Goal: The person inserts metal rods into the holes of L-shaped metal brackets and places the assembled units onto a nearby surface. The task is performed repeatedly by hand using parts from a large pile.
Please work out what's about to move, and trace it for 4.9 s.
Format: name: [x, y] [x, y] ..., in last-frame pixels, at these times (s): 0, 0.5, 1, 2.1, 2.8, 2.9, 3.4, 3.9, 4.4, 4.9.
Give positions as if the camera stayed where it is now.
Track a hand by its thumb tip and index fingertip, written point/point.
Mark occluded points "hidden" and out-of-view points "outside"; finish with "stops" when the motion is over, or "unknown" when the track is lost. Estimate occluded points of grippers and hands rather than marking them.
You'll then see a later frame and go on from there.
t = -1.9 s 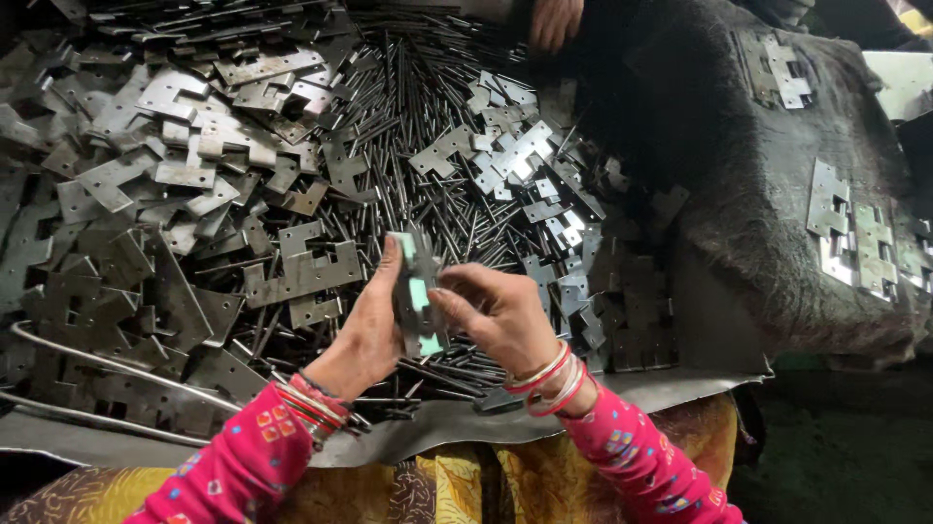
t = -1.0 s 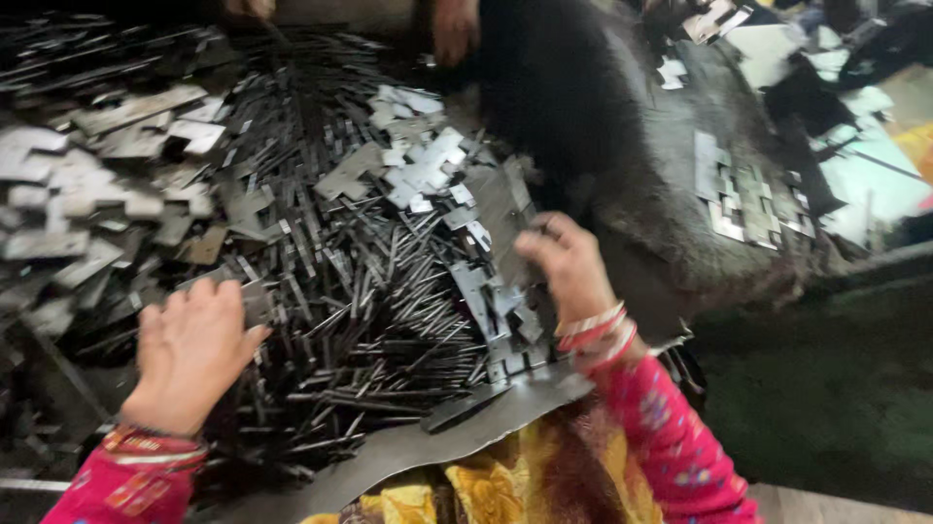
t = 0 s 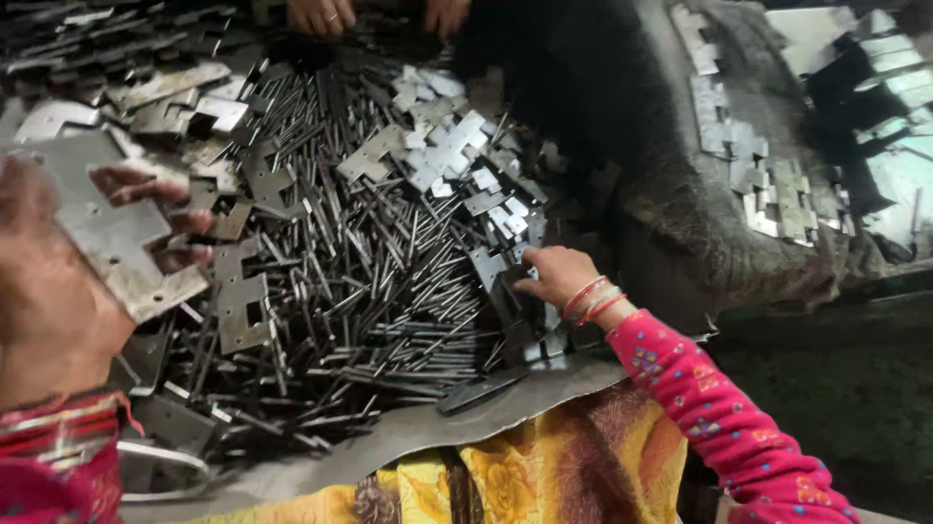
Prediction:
large steel hinge leaf: [109, 226] [342, 298] [332, 293] [339, 317] [385, 319] [387, 320] [596, 202] [712, 128] [712, 123] hidden
small steel hinge leaf: [510, 298] [516, 304] [481, 303] [355, 315] [405, 311] [408, 310] [619, 198] [724, 127] [724, 123] hidden
large steel hinge leaf: [238, 295] [238, 295] [238, 295] [238, 295] hidden hidden hidden [248, 291] [314, 250] [298, 238]
left hand: [30, 163]/[149, 196] [367, 302]/[350, 290] [350, 293]/[349, 290] [324, 260]/[371, 263] [288, 292]/[241, 279] [269, 280]/[240, 271] [290, 277]/[230, 257] [264, 269]/[198, 237] [281, 264]/[265, 234] [309, 240]/[302, 242]
right hand: [517, 288]/[532, 265] [523, 313]/[525, 294] [511, 289]/[506, 267] [377, 389]/[379, 337] [423, 336]/[416, 315] [423, 336]/[417, 315] [623, 235]/[621, 220] [717, 132]/[762, 124] [482, 299]/[488, 274] [490, 298]/[497, 288]

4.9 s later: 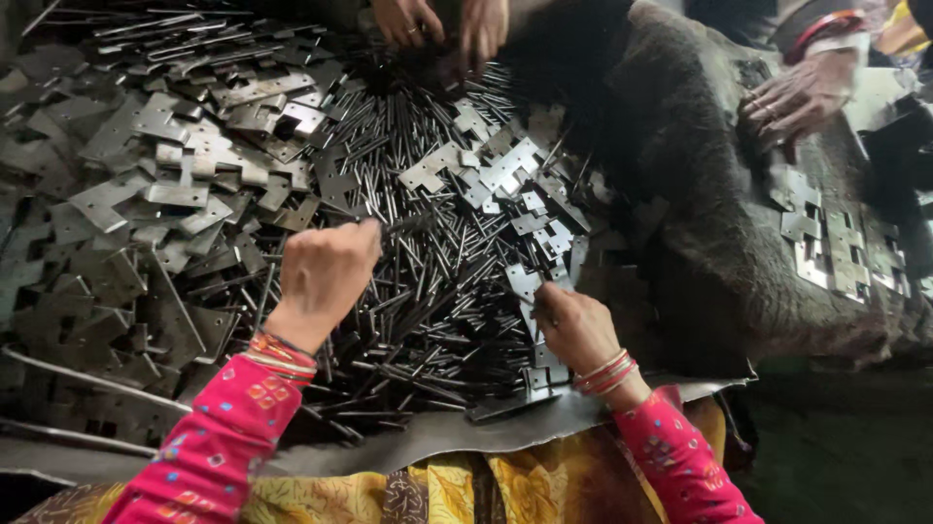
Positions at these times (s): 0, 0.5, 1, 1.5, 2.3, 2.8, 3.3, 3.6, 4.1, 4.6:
large steel hinge leaf: [372, 229] [289, 176] [299, 256] [303, 232] [424, 300] [449, 305] [766, 151] [777, 160] [762, 167] [762, 167]
small steel hinge leaf: [545, 301] [525, 290] [527, 298] [523, 261] [440, 296] [466, 300] [785, 150] [792, 161] [776, 168] [776, 168]
large steel hinge leaf: hidden hidden hidden hidden hidden hidden hidden hidden [272, 253] [220, 228]
thin steel rod: hidden hidden hidden [326, 231] [453, 285] hidden hidden hidden hidden hidden
left hand: [375, 233]/[368, 234] [285, 198]/[298, 144] [319, 265]/[300, 254] [326, 211]/[344, 214] [433, 269]/[442, 269] [227, 289]/[232, 276] [222, 320]/[238, 285] [226, 312]/[234, 288] [266, 251]/[260, 241] [149, 167]/[193, 167]
right hand: [534, 307]/[542, 298] [535, 298]/[543, 292] [533, 306]/[544, 300] [552, 272]/[545, 264] [458, 316]/[446, 301] [476, 313]/[468, 308] [771, 160]/[773, 164] [759, 173]/[778, 172] [534, 276]/[537, 250] [519, 289]/[529, 260]

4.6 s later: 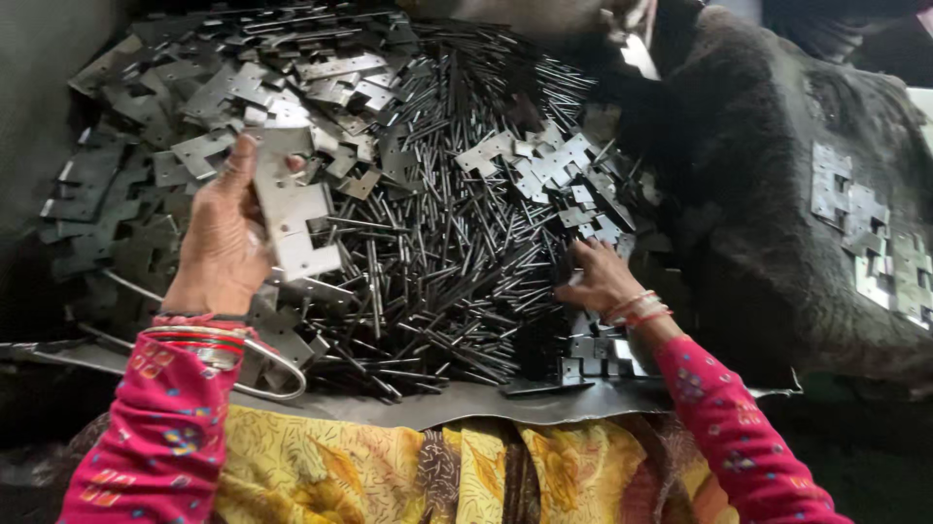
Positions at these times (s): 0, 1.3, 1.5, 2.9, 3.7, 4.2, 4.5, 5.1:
large steel hinge leaf: [293, 204] [315, 211] [327, 234] [510, 275] [870, 173] [830, 176] stops
small steel hinge leaf: [576, 277] [523, 278] [536, 270] [528, 268] [885, 172] [845, 177] stops
large steel hinge leaf: hidden hidden hidden hidden [277, 148] [298, 221] [308, 212] [359, 229]
thin steel rod: hidden [353, 211] [347, 238] [522, 261] hidden hidden hidden hidden
left hand: [243, 144]/[276, 148] [336, 178]/[354, 198] [337, 182]/[357, 198] [345, 270]/[340, 254] [272, 159]/[282, 151] [262, 155]/[306, 173] [333, 225]/[323, 204] [362, 239]/[361, 228]
right hand: [558, 292]/[571, 264] [543, 306]/[547, 291] [550, 288]/[552, 276] [526, 292]/[517, 282] [789, 179]/[827, 167] [618, 256]/[624, 250] [613, 248]/[620, 241] [605, 254]/[605, 243]

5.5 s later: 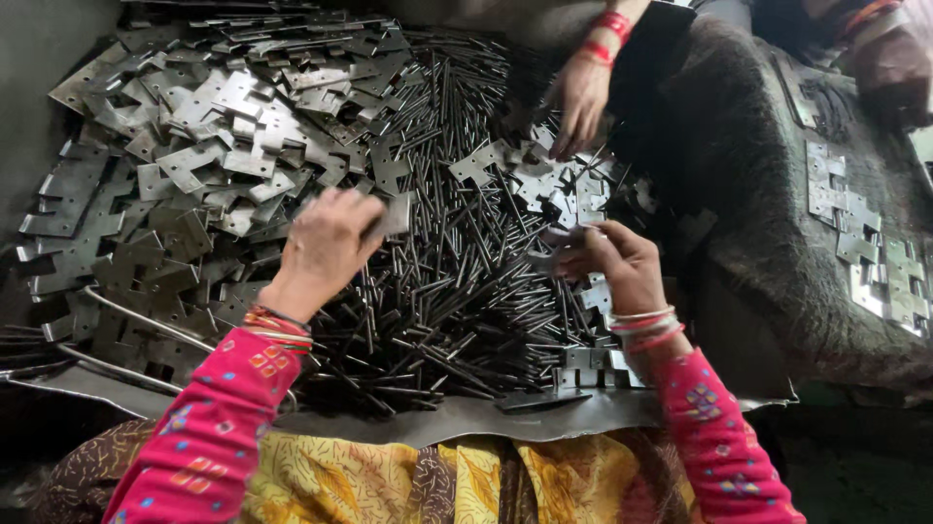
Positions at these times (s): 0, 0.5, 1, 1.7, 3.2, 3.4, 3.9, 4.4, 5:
large steel hinge leaf: [372, 217] [363, 265] [406, 286] [451, 297] [833, 174] stops
small steel hinge leaf: [561, 250] [495, 251] [429, 285] [471, 292] [848, 176] stops
large steel hinge leaf: hidden hidden hidden hidden [321, 173] [273, 197] [371, 229] [380, 218] [411, 258]
small steel hinge leaf: hidden hidden hidden hidden hidden [631, 259] [591, 234] [544, 284] [437, 263]
left hand: [382, 224]/[374, 216] [375, 230]/[395, 237] [410, 250]/[443, 250] [307, 210]/[278, 184] [313, 197]/[333, 161] [245, 142]/[273, 155] [370, 243]/[374, 229] [382, 231]/[375, 215] [398, 220]/[437, 228]
right hand: [593, 237]/[576, 236] [521, 287]/[517, 263] [456, 321]/[462, 287] [475, 312]/[468, 297] [634, 240]/[648, 230] [622, 266]/[634, 243] [605, 262]/[617, 253] [572, 297]/[576, 291] [460, 299]/[468, 272]

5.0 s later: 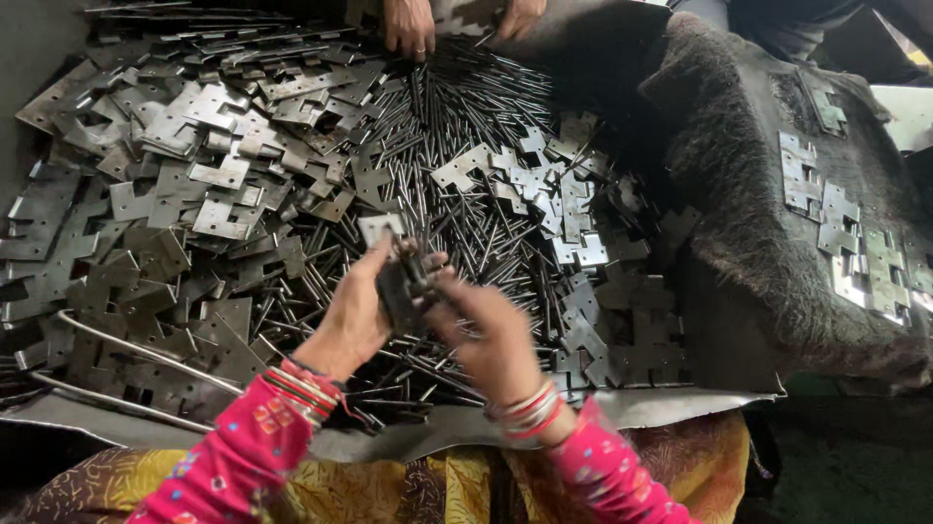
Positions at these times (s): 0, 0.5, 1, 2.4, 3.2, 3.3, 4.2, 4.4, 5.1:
large steel hinge leaf: [394, 272] [437, 290] [465, 289] hidden hidden hidden hidden hidden hidden
small steel hinge leaf: [420, 277] [454, 289] [484, 286] hidden hidden hidden hidden hidden hidden
large steel hinge leaf: hidden hidden hidden [327, 166] [386, 195] [326, 191] [426, 293] [441, 290] [553, 225]
small steel hinge leaf: hidden hidden hidden [596, 248] [580, 225] [569, 243] [443, 292] [459, 286] [574, 222]
thin steel rod: hidden hidden hidden hidden hidden [393, 238] [450, 279] [466, 268] hidden
left hand: [379, 234]/[419, 241] [414, 249]/[427, 250] [267, 216]/[196, 188] [330, 211]/[345, 147] [405, 223]/[409, 217] [354, 184]/[371, 186] [427, 251]/[452, 258] [359, 233]/[332, 224] [312, 177]/[310, 181]
right hand: [444, 313]/[451, 285] [460, 313]/[453, 296] [490, 301]/[485, 289] [604, 261]/[606, 253] [598, 222]/[580, 228] [600, 223]/[574, 233] [450, 310]/[443, 291] [463, 308]/[456, 294] [567, 259]/[565, 246]

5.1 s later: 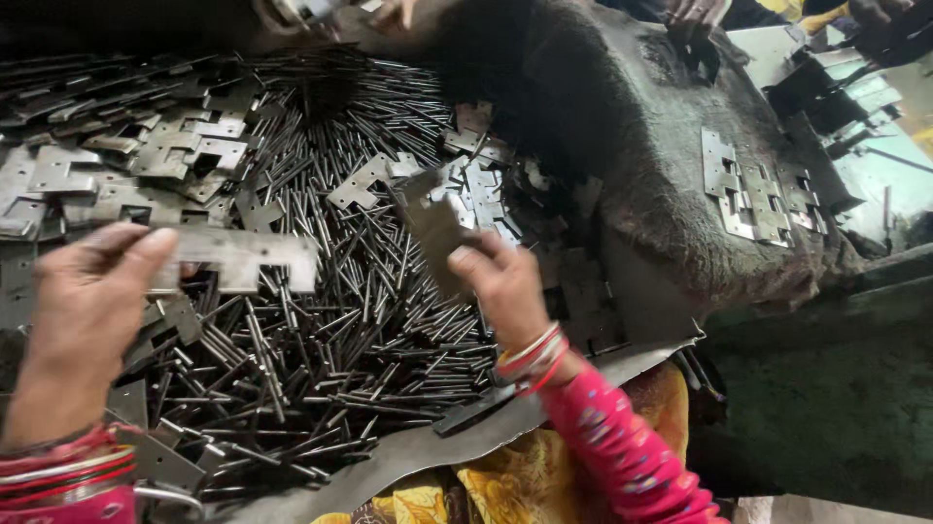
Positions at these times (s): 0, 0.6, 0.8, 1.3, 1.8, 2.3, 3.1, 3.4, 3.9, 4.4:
large steel hinge leaf: [434, 230] [670, 106] [667, 115] [667, 115] [667, 115] [667, 115] hidden hidden hidden hidden
small steel hinge leaf: [452, 223] [683, 104] [681, 115] [681, 115] [681, 115] [681, 115] hidden hidden hidden hidden
large steel hinge leaf: [233, 259] [58, 263] [199, 263] [275, 274] [347, 318] [188, 243] [311, 325] [352, 308] [358, 298] [551, 152]
small steel hinge leaf: hidden hidden hidden [500, 206] [457, 262] [446, 255] [334, 318] [372, 299] [379, 291] [573, 145]
left hand: [158, 237]/[160, 241] [70, 263]/[70, 225] [197, 263]/[227, 250] [300, 288]/[279, 271] [352, 335]/[347, 317] [223, 234]/[228, 231] [305, 294]/[348, 295] [268, 292]/[268, 292] [201, 312]/[165, 299] [143, 258]/[146, 226]
right hand: [464, 258]/[461, 244] [664, 112]/[697, 90] [533, 184]/[544, 175] [487, 218]/[505, 202] [454, 269]/[469, 259] [444, 272]/[452, 255] [357, 330]/[352, 304] [374, 326]/[366, 308] [379, 314]/[377, 297] [566, 184]/[576, 170]

